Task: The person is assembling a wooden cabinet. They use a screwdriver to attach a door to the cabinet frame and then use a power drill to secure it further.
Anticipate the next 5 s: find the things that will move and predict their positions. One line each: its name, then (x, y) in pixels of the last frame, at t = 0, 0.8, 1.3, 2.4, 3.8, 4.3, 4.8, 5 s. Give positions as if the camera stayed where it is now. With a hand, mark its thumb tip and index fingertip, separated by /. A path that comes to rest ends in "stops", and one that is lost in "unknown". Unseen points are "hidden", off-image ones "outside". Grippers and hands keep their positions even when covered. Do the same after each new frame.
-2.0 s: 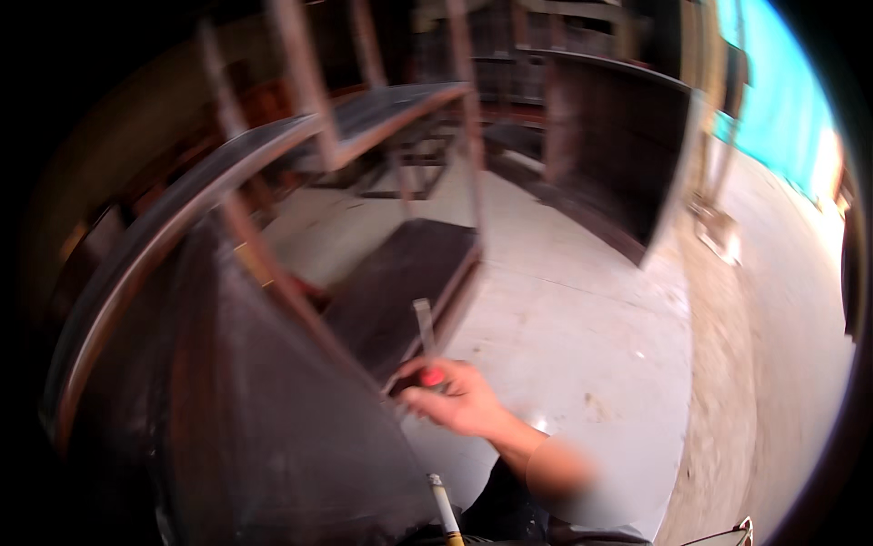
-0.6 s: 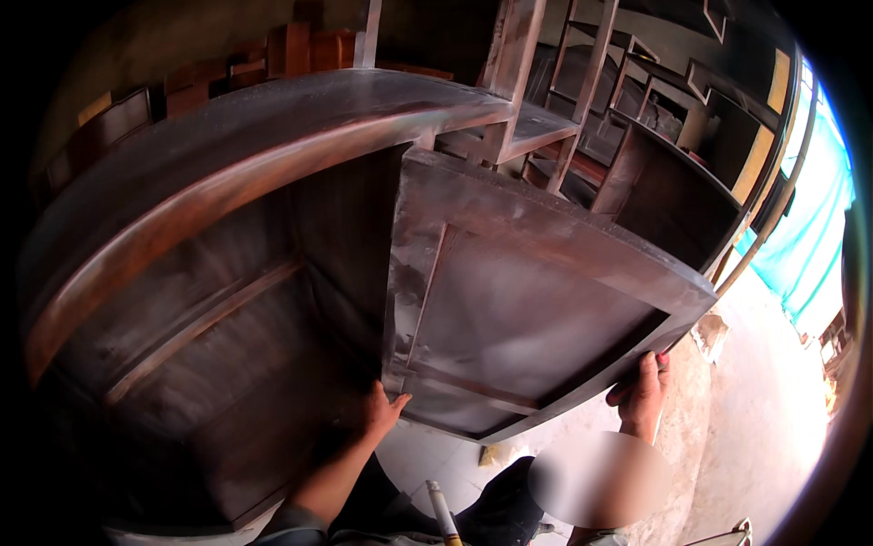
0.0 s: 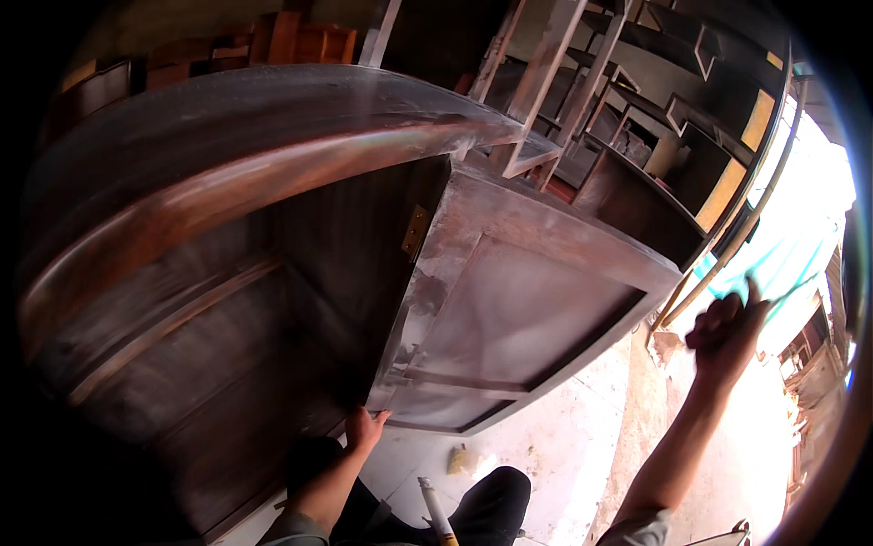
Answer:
dark wooden cabinet door: (511, 307) (477, 270) (479, 267) (480, 280) (427, 352) (446, 347) (448, 335) (448, 328)
red and black screwdriver: (730, 322) (553, 66) (586, 58) (452, 432) (384, 425) stops
brass hinge: hidden (281, 504) (281, 504) (281, 504) (281, 504) (290, 500) (302, 502) (344, 481)
left hand: (389, 412)/(366, 409) (382, 409)/(360, 404) (389, 412)/(372, 407) (385, 414)/(375, 419) (294, 518)/(290, 519) (289, 507)/(286, 505) (305, 511)/(297, 505) (346, 482)/(343, 477)
right hand: (767, 297)/(740, 274) outside outside (445, 412)/(441, 417) (392, 389)/(379, 399) stops

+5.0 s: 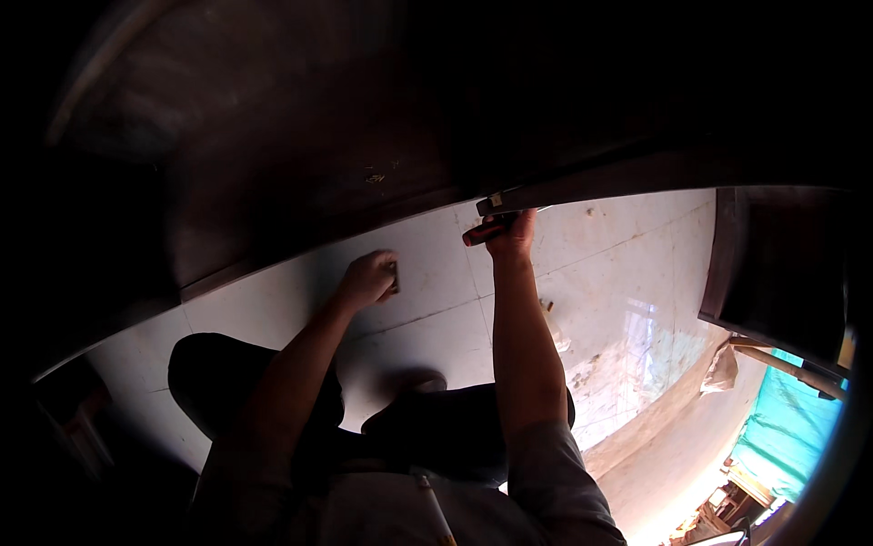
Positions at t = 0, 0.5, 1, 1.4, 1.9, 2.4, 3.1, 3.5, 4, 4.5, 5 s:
dark wooden cabinet door: (655, 167) (666, 158) (660, 170) (660, 176) (655, 186) (661, 197) (656, 209) (657, 212) (615, 169) (505, 129) (518, 113)
red and black screwdriver: (491, 229) (503, 235) (499, 233) (492, 231) (491, 230) (491, 229) (493, 218) (503, 218) (545, 274) (539, 294) (539, 294)
brass hinge: (393, 277) (421, 196) (469, 189) (480, 202) (480, 204) (485, 204) (489, 198) (492, 199) (489, 204) hidden hidden
teal cordless drill: hidden hidden hidden hidden hidden hidden hidden hidden hidden (531, 426) (493, 425)
left hand: (394, 275)/(394, 263) (399, 185)/(397, 185) (456, 200)/(455, 200) (474, 212)/(470, 210) (476, 202)/(473, 204) (480, 199)/(483, 202) (483, 205)/(487, 194) (502, 216)/(501, 190) (488, 216)/(482, 202) (469, 203)/(458, 194) (471, 197)/(454, 186)
right hand: (536, 192)/(509, 188) (534, 201)/(507, 193) (533, 204)/(505, 195) (528, 204)/(504, 198) (528, 204)/(504, 200) (529, 203)/(506, 198) (527, 196)/(505, 191) (531, 199)/(508, 193) (529, 253)/(523, 259) (511, 318)/(507, 315) (451, 429)/(465, 434)

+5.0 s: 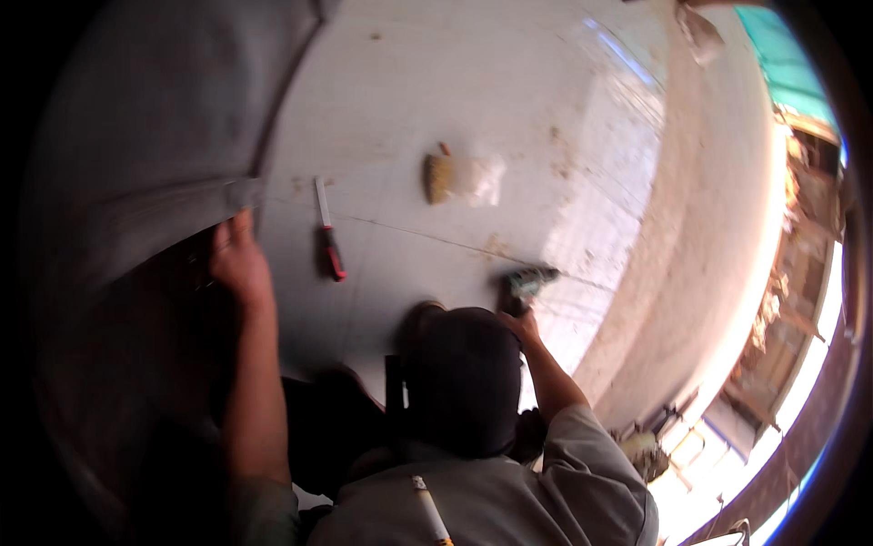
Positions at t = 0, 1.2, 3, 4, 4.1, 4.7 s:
dark wooden cabinet door: (184, 116) outside (320, 5) (298, 1) (295, 3) outside
brass hinge: hidden (255, 186) (272, 168) (264, 172) (263, 173) (269, 168)
teal cordless drill: (528, 284) (391, 397) (181, 356) (179, 352) stops
left hand: (240, 208)/(234, 209) (271, 187)/(249, 183) (292, 169)/(257, 171) (289, 172)/(250, 179) (289, 172)/(249, 179) (290, 172)/(259, 168)
right hand: (502, 315)/(521, 303) (467, 408)/(477, 315) (275, 343)/(257, 288) (269, 335)/(254, 277) (269, 336)/(253, 277) (268, 332)/(260, 286)

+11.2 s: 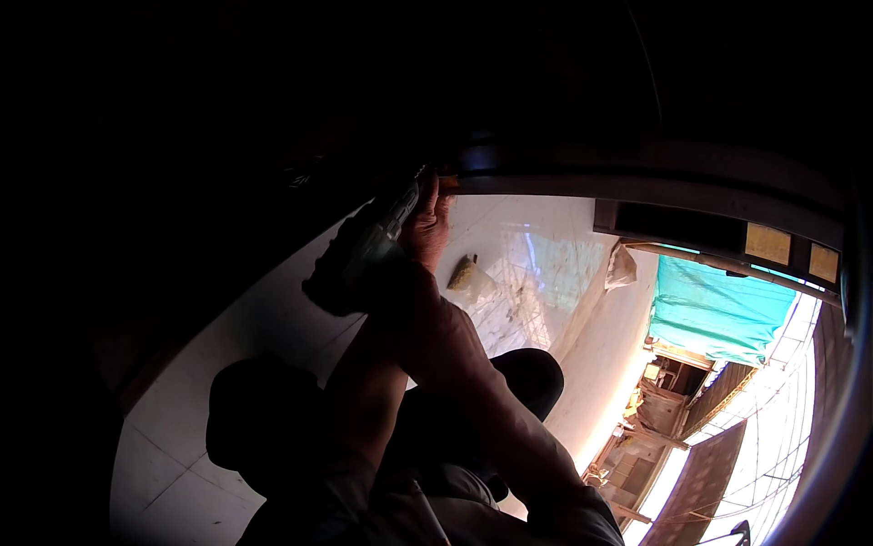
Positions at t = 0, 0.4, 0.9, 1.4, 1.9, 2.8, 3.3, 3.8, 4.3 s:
dark wooden cabinet door: (641, 180) (608, 166) (594, 154) (593, 160) (603, 165) (559, 152) (558, 129) (564, 131) (560, 138)
brass hinge: (446, 183) (427, 177) (424, 178) (423, 176) (429, 178) (416, 172) (406, 169) (404, 169) (412, 173)
teal cordless drill: (362, 257) (524, 319) (451, 304) (439, 322) (507, 312) stops
left hand: (446, 190)/(436, 166) (436, 186)/(432, 165) (426, 193)/(425, 165) (421, 196)/(423, 166) (412, 198)/(425, 169) (400, 180)/(406, 168) (291, 197)/(285, 189) (335, 184)/(328, 187) (417, 169)/(419, 165)
right hand: (375, 331)/(407, 277) (535, 376)/(559, 316) (455, 339)/(468, 305) (448, 336)/(452, 316) (439, 194)/(399, 200) (430, 176)/(412, 164) stops

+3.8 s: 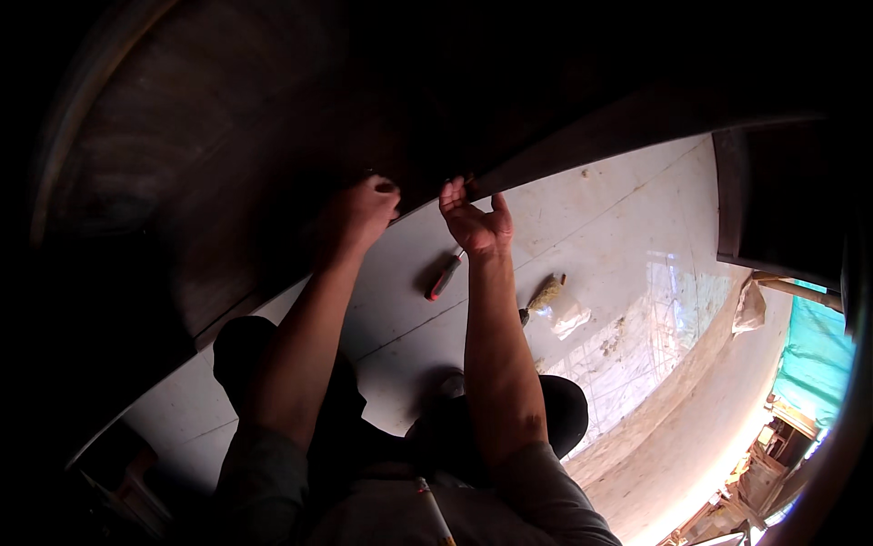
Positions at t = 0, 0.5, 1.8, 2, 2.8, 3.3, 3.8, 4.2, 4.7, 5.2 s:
dark wooden cabinet door: (634, 130) (628, 137) (630, 166) (621, 173) (605, 157) (612, 155) (614, 113) (583, 130) (595, 119) (598, 113)
red and black screwdriver: (449, 269) (449, 269) (449, 269) (449, 269) (449, 269) (449, 269) (449, 269) (449, 269) (443, 273) (387, 250)
left hand: (393, 192)/(390, 195) (462, 177)/(464, 173) (461, 180)/(463, 176) (462, 179)/(465, 177) (462, 187)/(461, 184) (463, 182)/(462, 179) (457, 185)/(457, 182) (438, 188)/(433, 187) (441, 284)/(430, 275) (359, 274)/(355, 257)
right hand: (498, 188)/(469, 177) (496, 187)/(470, 173) (497, 194)/(464, 181) (497, 196)/(464, 184) (495, 190)/(467, 177) (492, 190)/(464, 178) (490, 188)/(451, 175) (494, 189)/(459, 175) stops

